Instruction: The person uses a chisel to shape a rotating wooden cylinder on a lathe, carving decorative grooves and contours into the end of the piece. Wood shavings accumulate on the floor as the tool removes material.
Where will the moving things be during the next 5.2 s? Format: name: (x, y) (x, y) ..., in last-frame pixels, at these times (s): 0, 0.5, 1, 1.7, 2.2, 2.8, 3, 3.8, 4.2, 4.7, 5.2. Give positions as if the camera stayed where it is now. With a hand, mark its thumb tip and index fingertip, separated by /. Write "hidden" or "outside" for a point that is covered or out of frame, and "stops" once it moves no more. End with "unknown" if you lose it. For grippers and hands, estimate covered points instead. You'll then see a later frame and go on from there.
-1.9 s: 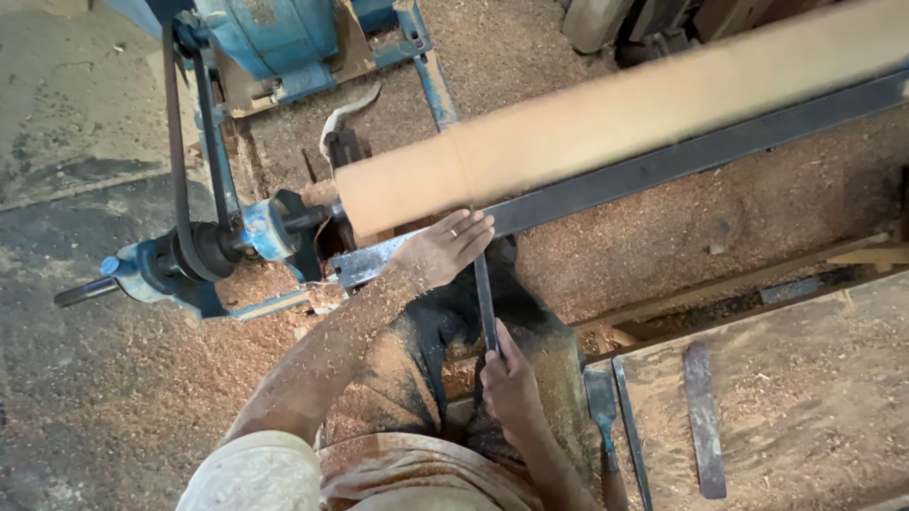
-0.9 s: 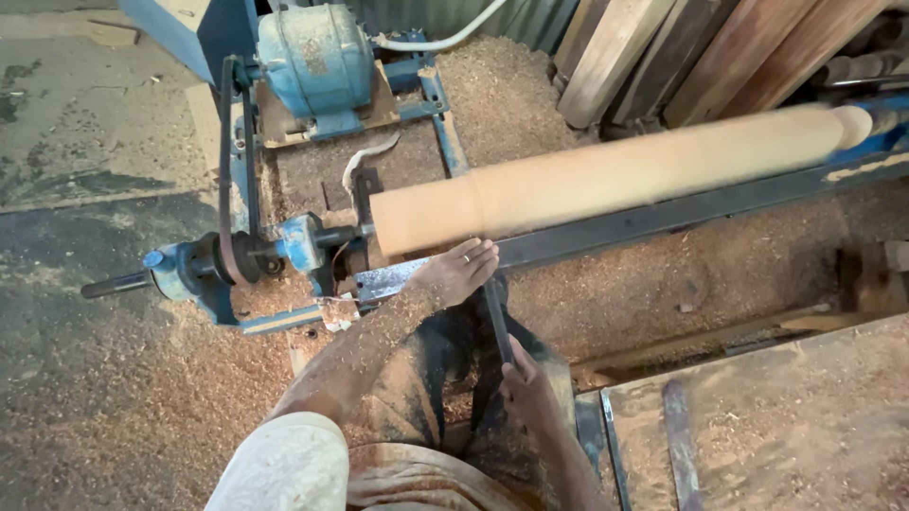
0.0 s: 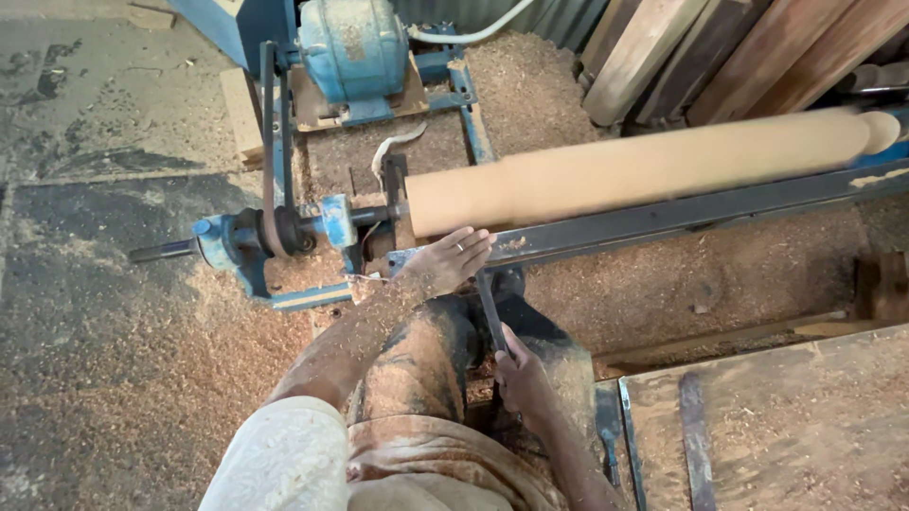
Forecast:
long dark steel turning chisel: (493, 321) (473, 324) (463, 324) (460, 321) (451, 326) (472, 318) (463, 317) (460, 315) (466, 312) (469, 312) (453, 316)
left hand: (469, 266)/(488, 244) (446, 268)/(464, 243) (437, 269)/(451, 244) (432, 269)/(448, 245) (434, 271)/(450, 243) (430, 270)/(448, 244) (433, 270)/(451, 243) (448, 271)/(467, 242) stops
right hand: (498, 355)/(498, 324) (478, 360)/(477, 325) (471, 360)/(470, 327) (472, 356)/(470, 325) (452, 362)/(454, 334) (483, 348)/(481, 316) (473, 348)/(475, 317) (460, 345)/(461, 319) (473, 350)/(473, 325) (477, 342)/(474, 317) (448, 348)/(459, 324)

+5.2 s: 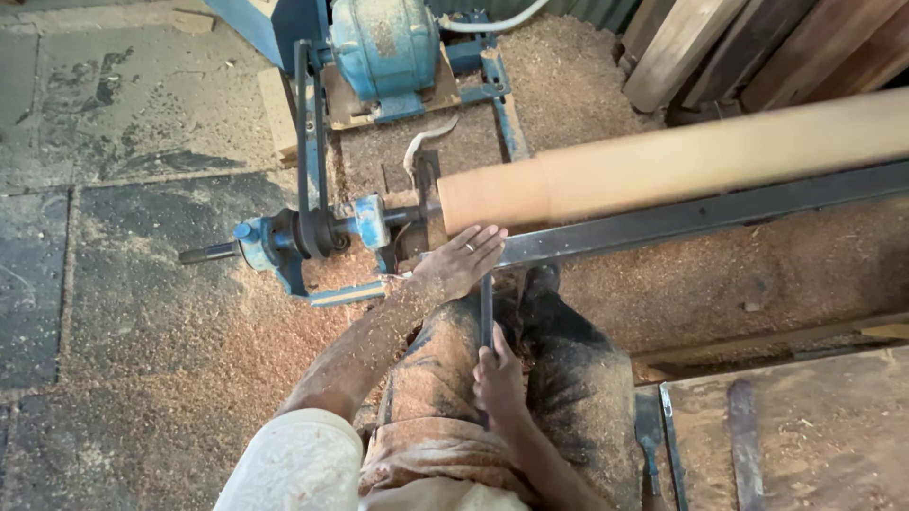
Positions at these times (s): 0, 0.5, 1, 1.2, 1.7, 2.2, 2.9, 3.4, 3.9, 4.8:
long dark steel turning chisel: (486, 318) (500, 312) (503, 311) (495, 315) (508, 313) (519, 310) (509, 312) (525, 311) (538, 305) (526, 311)
left hand: (481, 269)/(502, 242) (479, 270)/(494, 240) (478, 269)/(491, 238) (477, 269)/(494, 239) (501, 267)/(522, 238) (500, 263)/(518, 237) (498, 261)/(521, 236) (518, 264)/(540, 233) (519, 256)/(540, 232) (524, 264)/(545, 235)
right hand: (481, 351)/(492, 326) (507, 344)/(503, 318) (517, 342)/(514, 316) (500, 349)/(501, 324) (506, 349)/(510, 321) (530, 344)/(529, 317) (509, 347)/(513, 321) (520, 341)/(524, 313) (546, 344)/(547, 317) (520, 343)/(523, 316)

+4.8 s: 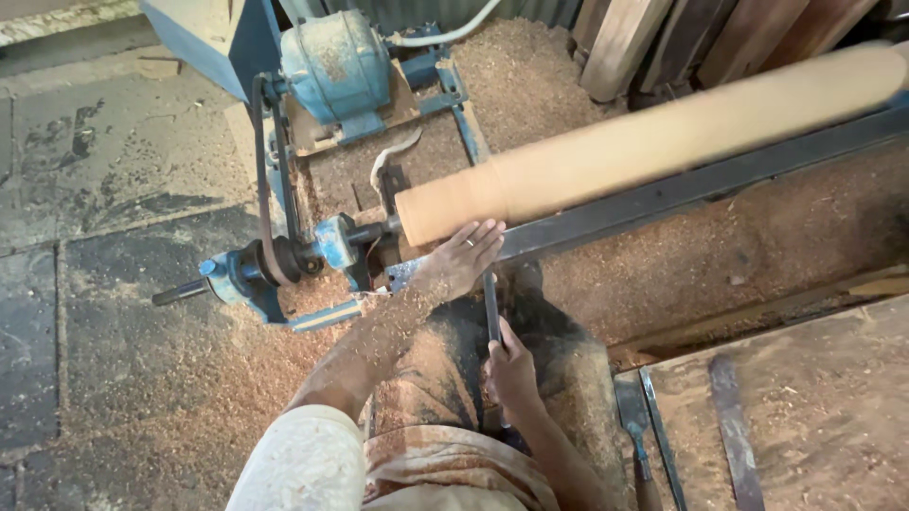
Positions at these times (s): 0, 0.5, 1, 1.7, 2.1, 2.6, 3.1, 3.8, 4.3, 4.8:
long dark steel turning chisel: (493, 312) (514, 303) (523, 300) (507, 306) (510, 309) (515, 307) (524, 302) (508, 312) (518, 306) (533, 302)
left hand: (485, 267)/(501, 236) (494, 262)/(511, 231) (493, 261)/(506, 232) (496, 264)/(511, 230) (500, 265)/(520, 234) (496, 267)/(513, 235) (494, 264)/(508, 232) (506, 268)/(523, 237) (510, 264)/(522, 231) (504, 262)/(519, 229)
right hand: (490, 345)/(493, 318) (519, 339)/(519, 312) (541, 334)/(538, 315) (504, 338)/(508, 313) (504, 337)/(511, 310) (517, 335)/(519, 309) (536, 334)/(535, 309) (503, 341)/(508, 314) (517, 333)/(518, 307) (544, 331)/(541, 308)

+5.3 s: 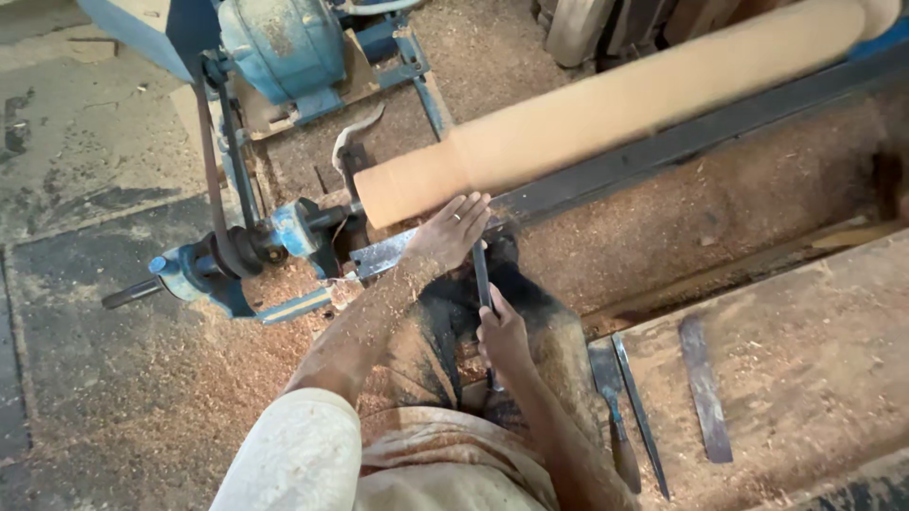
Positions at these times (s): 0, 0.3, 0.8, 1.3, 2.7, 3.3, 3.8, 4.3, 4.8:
long dark steel turning chisel: (483, 287) (519, 295) (491, 296) (490, 283) (496, 281) (501, 280) (492, 281) (509, 274) (500, 278)
left hand: (478, 236)/(491, 201) (460, 303)/(459, 266) (471, 249)/(499, 223) (471, 248)/(490, 220) (473, 238)/(489, 207) stops
right hand: (482, 310)/(482, 286) (513, 318)/(519, 290) (492, 325)/(495, 300) (489, 316)/(492, 291) (499, 307)/(502, 282) (506, 304)/(502, 281) (493, 305)/(494, 280) (524, 302)/(520, 276) (510, 310)/(510, 286)

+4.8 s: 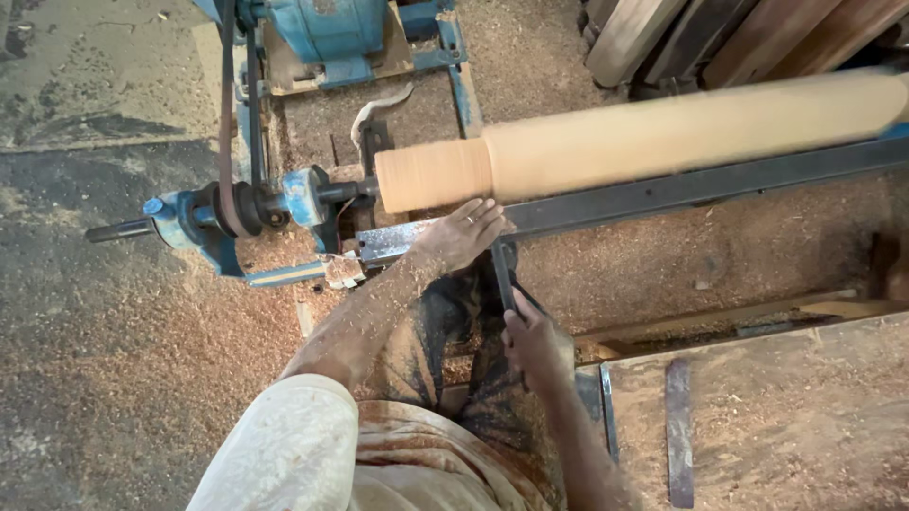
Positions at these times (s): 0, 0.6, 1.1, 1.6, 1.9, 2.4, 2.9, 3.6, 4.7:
long dark steel turning chisel: (506, 288) (506, 287) (493, 283) (480, 278) (493, 300) (504, 283) (511, 280) (491, 287) (487, 281)
left hand: (492, 241)/(515, 213) (493, 241)/(511, 211) (479, 362)/(490, 314) (484, 299)/(492, 317) (475, 260)/(508, 237) (479, 245)/(499, 216) (471, 240)/(483, 215) (478, 244)/(499, 214) (458, 243)/(465, 216)
right hand: (509, 322)/(513, 298) (507, 315)/(508, 294) (471, 351)/(465, 318) (472, 341)/(481, 325) (491, 332)/(481, 333) (505, 310)/(506, 284) (524, 306)/(520, 279) (488, 313)/(492, 288) (500, 310)/(498, 285)

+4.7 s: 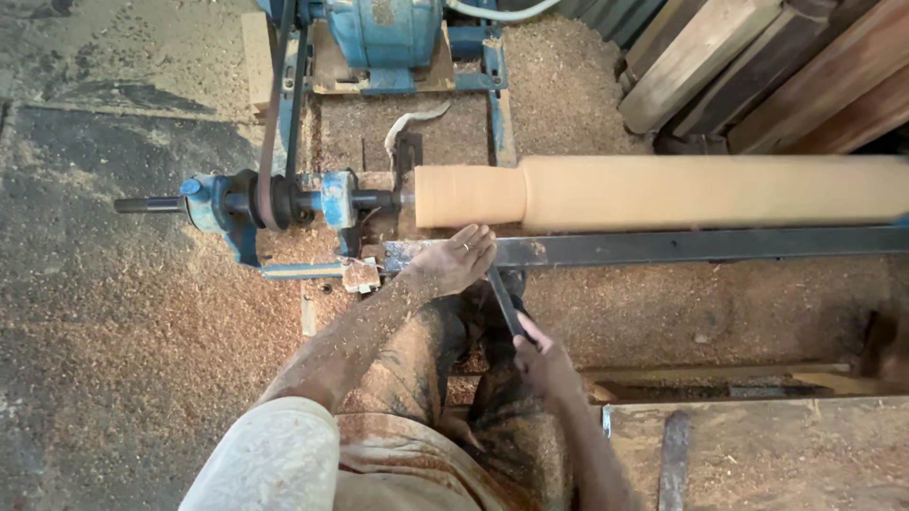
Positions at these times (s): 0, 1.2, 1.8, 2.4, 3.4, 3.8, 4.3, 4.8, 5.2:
long dark steel turning chisel: (507, 308) (500, 310) (503, 308) (489, 312) (505, 314) (516, 312) (524, 309) (507, 311) (478, 316)
left hand: (484, 266)/(496, 241) (479, 266)/(495, 240) (477, 273)/(490, 242) (479, 269)/(504, 240) (503, 268)/(530, 245) (497, 269)/(520, 246) (491, 273)/(508, 245) (504, 268)/(525, 241) (467, 267)/(489, 244)
right hand: (516, 339)/(516, 313) (502, 343)/(504, 314) (510, 340)/(511, 315) (484, 343)/(489, 317) (497, 338)/(508, 312) (515, 340)/(516, 314) (531, 342)/(531, 315) (500, 338)/(506, 313) (475, 344)/(481, 318)

